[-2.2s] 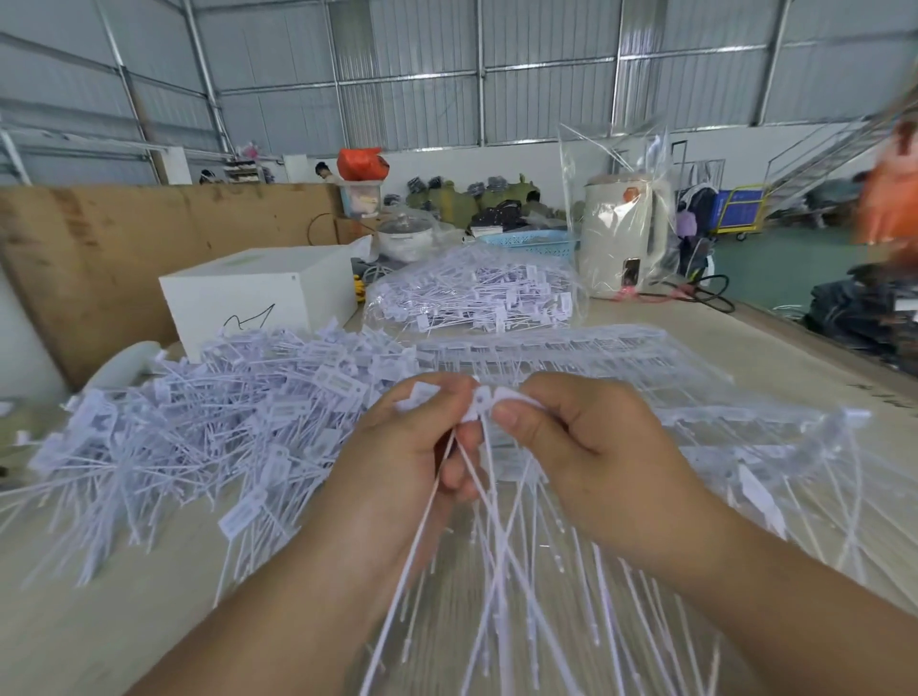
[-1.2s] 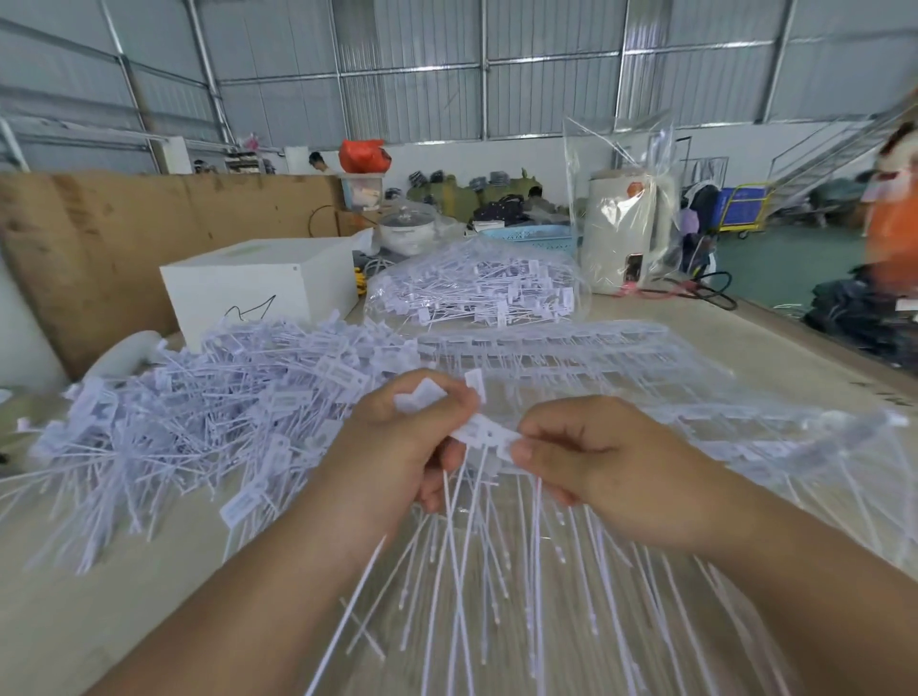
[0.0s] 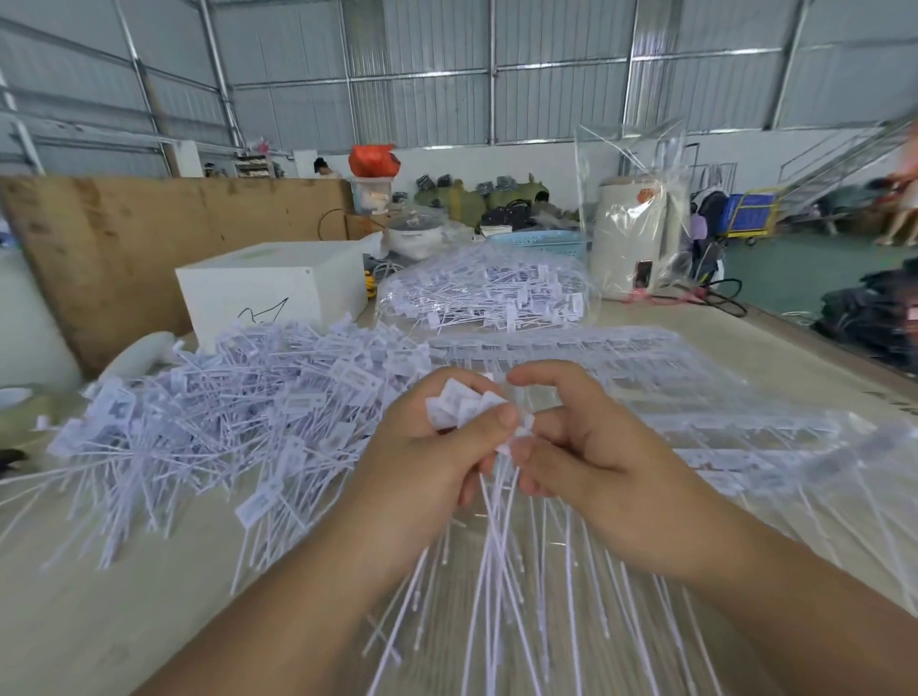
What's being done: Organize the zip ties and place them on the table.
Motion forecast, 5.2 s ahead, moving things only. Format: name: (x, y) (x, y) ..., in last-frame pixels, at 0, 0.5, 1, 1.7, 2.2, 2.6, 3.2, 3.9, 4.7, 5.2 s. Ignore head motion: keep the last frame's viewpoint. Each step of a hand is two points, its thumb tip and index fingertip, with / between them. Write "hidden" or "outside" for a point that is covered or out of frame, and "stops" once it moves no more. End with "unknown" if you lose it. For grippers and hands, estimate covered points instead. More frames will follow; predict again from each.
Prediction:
bunch of white tag zip ties: (491, 452) (451, 428) (499, 462) (468, 432) (490, 460) (469, 450) (464, 454) (473, 469) stops
left hand: (519, 406)/(508, 411) (442, 374)/(433, 380) (524, 418)/(522, 412) (454, 366)/(431, 380) (524, 416)/(508, 405) (479, 407)/(468, 393) (486, 423)/(477, 392) (517, 414)/(516, 422) (518, 390)/(523, 403) (529, 443)/(513, 420)
right hand: (515, 440)/(505, 388) (587, 340)/(606, 405) (498, 456)/(482, 423) (550, 355)/(578, 427) (508, 449)/(498, 378) (517, 459)/(548, 493) (514, 462)/(561, 497) (498, 448)/(496, 492) (495, 451)/(490, 393) (520, 462)/(547, 484)

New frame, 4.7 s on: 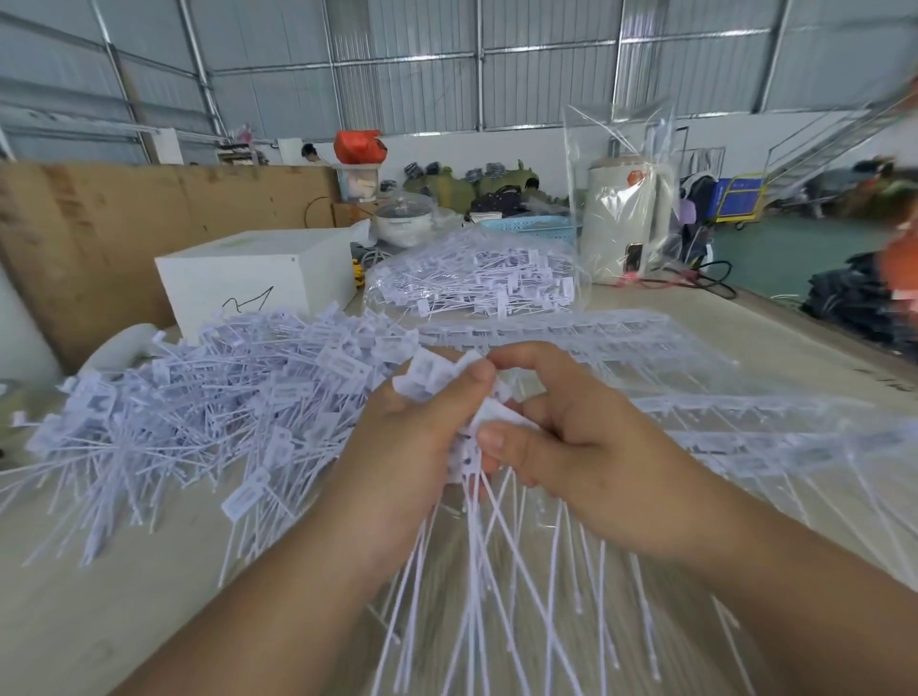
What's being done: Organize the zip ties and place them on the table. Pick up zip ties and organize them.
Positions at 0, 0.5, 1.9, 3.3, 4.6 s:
left hand: (507, 369)/(512, 382) (519, 423)/(502, 400) (492, 380)/(479, 375) (519, 389)/(525, 396) (517, 406)/(522, 392)
right hand: (484, 432)/(479, 374) (510, 444)/(538, 465) (495, 418)/(510, 456) (499, 383)/(494, 382) (509, 376)/(466, 388)

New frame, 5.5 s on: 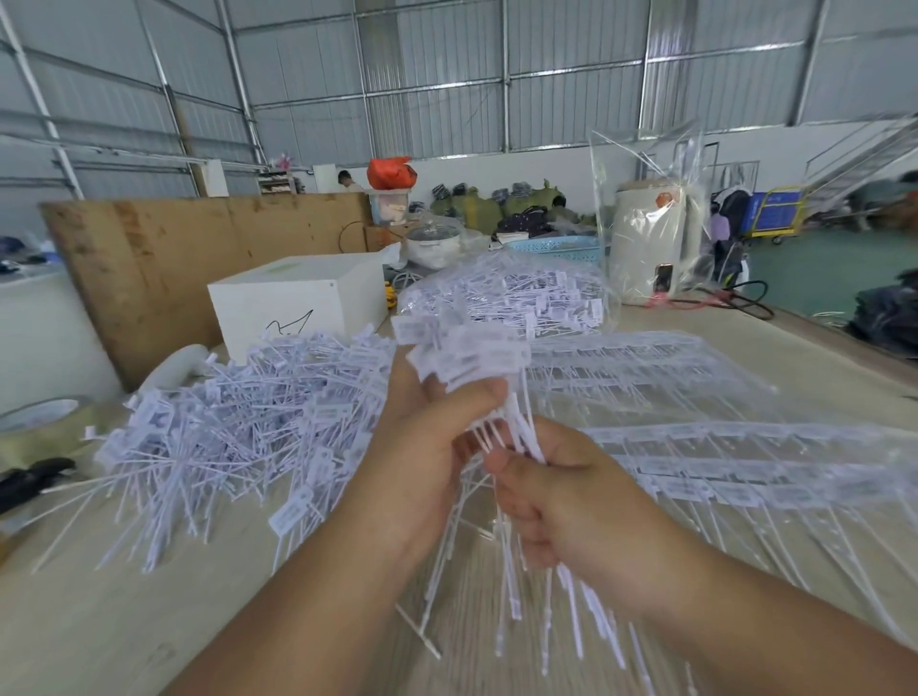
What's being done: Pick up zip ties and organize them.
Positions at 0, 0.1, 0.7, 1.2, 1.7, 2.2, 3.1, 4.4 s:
bunch of white tag zip ties: (495, 416) (501, 411) (506, 440) (430, 413) (404, 379) hidden hidden hidden
strip of white tag zip ties: hidden hidden (659, 480) (659, 480) (659, 480) (588, 458) (579, 482) (566, 428)
left hand: (512, 394)/(481, 339) (515, 384)/(467, 329) (493, 354)/(493, 356) (457, 378)/(448, 369) (471, 405)/(431, 361) (494, 393)/(480, 370) (514, 475)/(528, 464) (479, 391)/(510, 409)
right hand: (487, 453)/(493, 479) (495, 453)/(512, 477) (484, 472)/(492, 501) (473, 483)/(468, 456) (582, 491)/(581, 508) (571, 487)/(556, 467) (578, 485)/(565, 452) (618, 455)/(601, 466)

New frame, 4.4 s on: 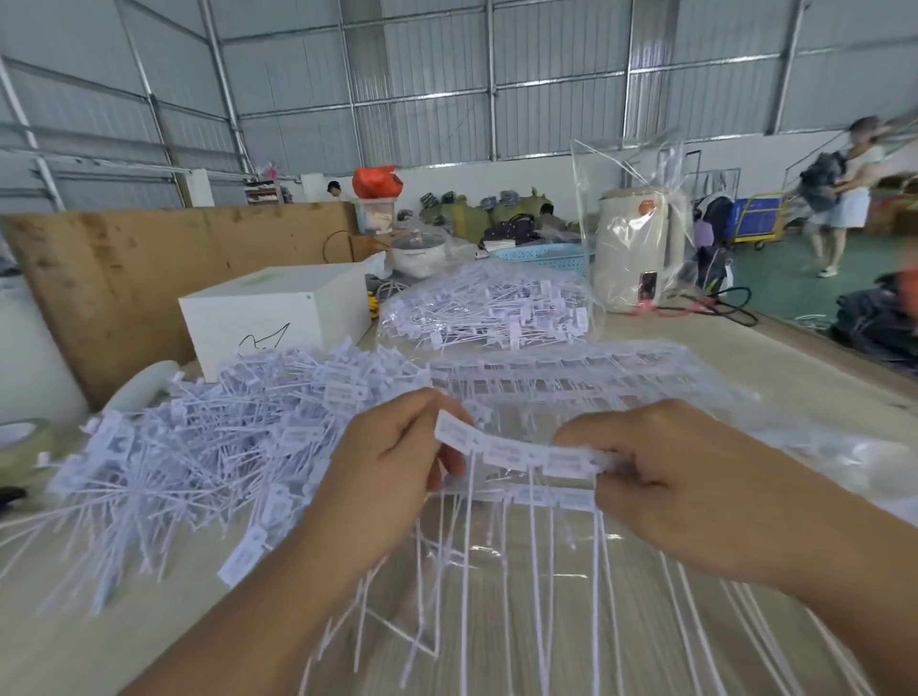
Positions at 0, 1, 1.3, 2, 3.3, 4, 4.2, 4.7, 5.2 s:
strip of white tag zip ties: (528, 466) (566, 513) (567, 510) (575, 451) (563, 463) (520, 492) (514, 494) (523, 463) (556, 488)
left hand: (450, 412)/(483, 431) (560, 469)/(524, 529) (562, 469)/(547, 524) (494, 389)/(499, 479) (543, 495)/(579, 432) (510, 451)/(530, 449) (513, 439)/(539, 451) (522, 442)/(545, 428) (591, 501)/(619, 420)
right hand: (597, 478)/(578, 492) (520, 509)/(525, 524) (511, 491)/(522, 520) (525, 419)/(520, 451) (520, 430)/(519, 419) (493, 471)/(492, 418) (498, 476)/(492, 459) (527, 434)/(525, 437) (570, 421)/(536, 360)

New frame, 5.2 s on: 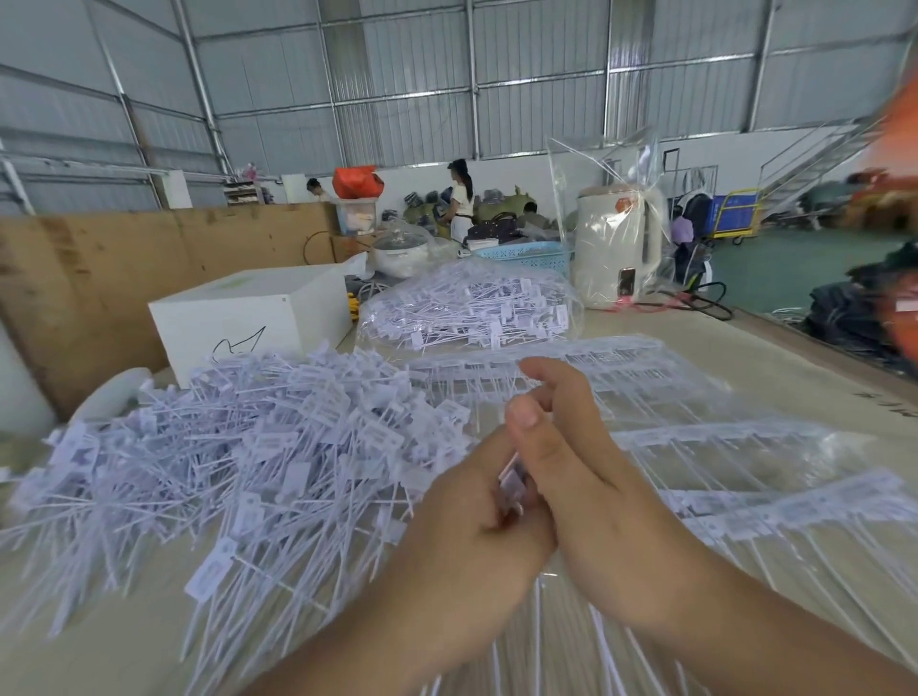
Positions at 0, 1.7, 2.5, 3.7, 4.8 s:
strip of white tag zip ties: (512, 488) (481, 476) (488, 472) (467, 447) (468, 458)
right hand: (537, 418)/(508, 357) (490, 446)/(479, 410) (476, 513)/(479, 445) (505, 415)/(526, 455) (488, 424)/(505, 466)

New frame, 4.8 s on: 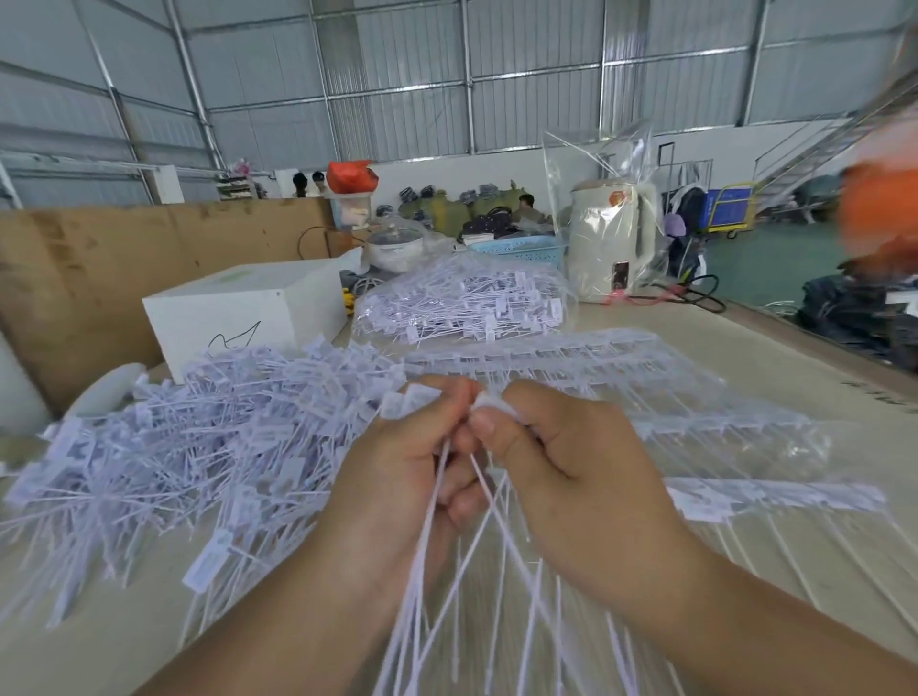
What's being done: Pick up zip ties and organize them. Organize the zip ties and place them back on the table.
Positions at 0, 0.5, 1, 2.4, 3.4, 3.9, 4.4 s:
strip of white tag zip ties: (459, 445) (468, 457) (469, 468) (452, 455) (447, 448) (463, 453) (467, 449)
left hand: (472, 391)/(479, 399) (480, 386)/(506, 446) (483, 402)/(500, 448) (495, 413)/(486, 478) (471, 384)/(469, 453) unknown
right hand: (478, 412)/(496, 452) (467, 432)/(466, 379) (459, 452)/(448, 419) (472, 448)/(476, 401) (464, 439)/(455, 472) (466, 446)/(457, 407) (459, 469)/(451, 441)

